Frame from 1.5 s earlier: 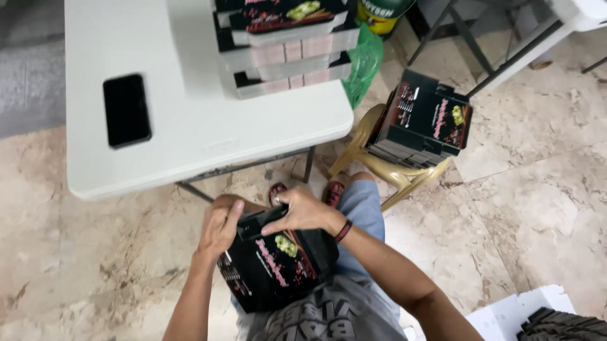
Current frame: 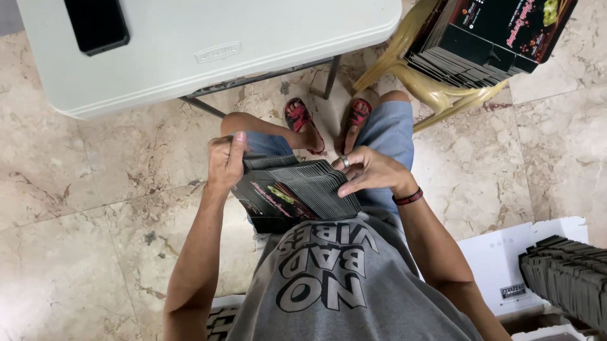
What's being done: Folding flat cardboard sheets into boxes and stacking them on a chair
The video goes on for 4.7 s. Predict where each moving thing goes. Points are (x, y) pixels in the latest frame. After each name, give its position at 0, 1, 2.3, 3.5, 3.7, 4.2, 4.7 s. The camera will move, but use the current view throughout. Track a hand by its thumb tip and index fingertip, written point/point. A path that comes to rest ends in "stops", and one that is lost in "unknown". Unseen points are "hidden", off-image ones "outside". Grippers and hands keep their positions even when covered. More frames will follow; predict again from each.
left hand: (240, 135)/(249, 159) (228, 139)/(244, 162) (232, 139)/(245, 162) stops
right hand: (341, 196)/(331, 176) (333, 170)/(322, 145) (327, 192)/(316, 167) (330, 173)/(317, 153) (331, 172)/(316, 166) (325, 188)/(316, 165) (325, 176)/(312, 163)

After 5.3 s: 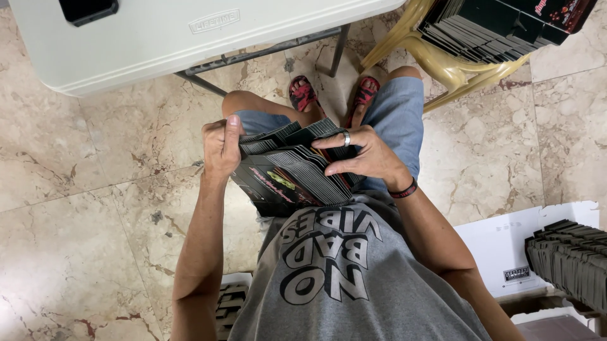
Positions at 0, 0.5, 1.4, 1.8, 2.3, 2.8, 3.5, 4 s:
right hand: (324, 174)/(315, 145) (325, 173)/(315, 146) (325, 153)/(309, 149) (318, 177)/(310, 145) (319, 154)/(314, 130) (316, 177)/(307, 143) (318, 174)/(308, 145) (317, 167)/(308, 145)

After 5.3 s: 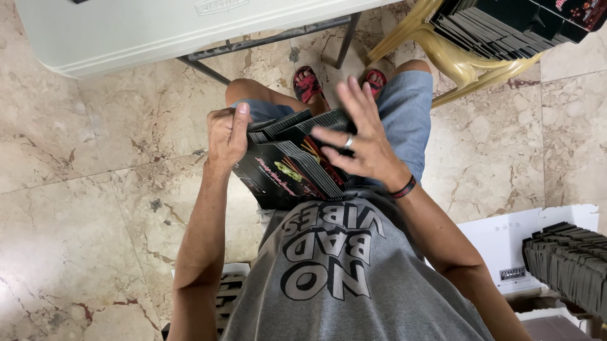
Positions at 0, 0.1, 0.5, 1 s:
right hand: (320, 149)/(313, 130) (319, 149)/(306, 141) (313, 171)/(306, 140) (316, 166)/(308, 141)

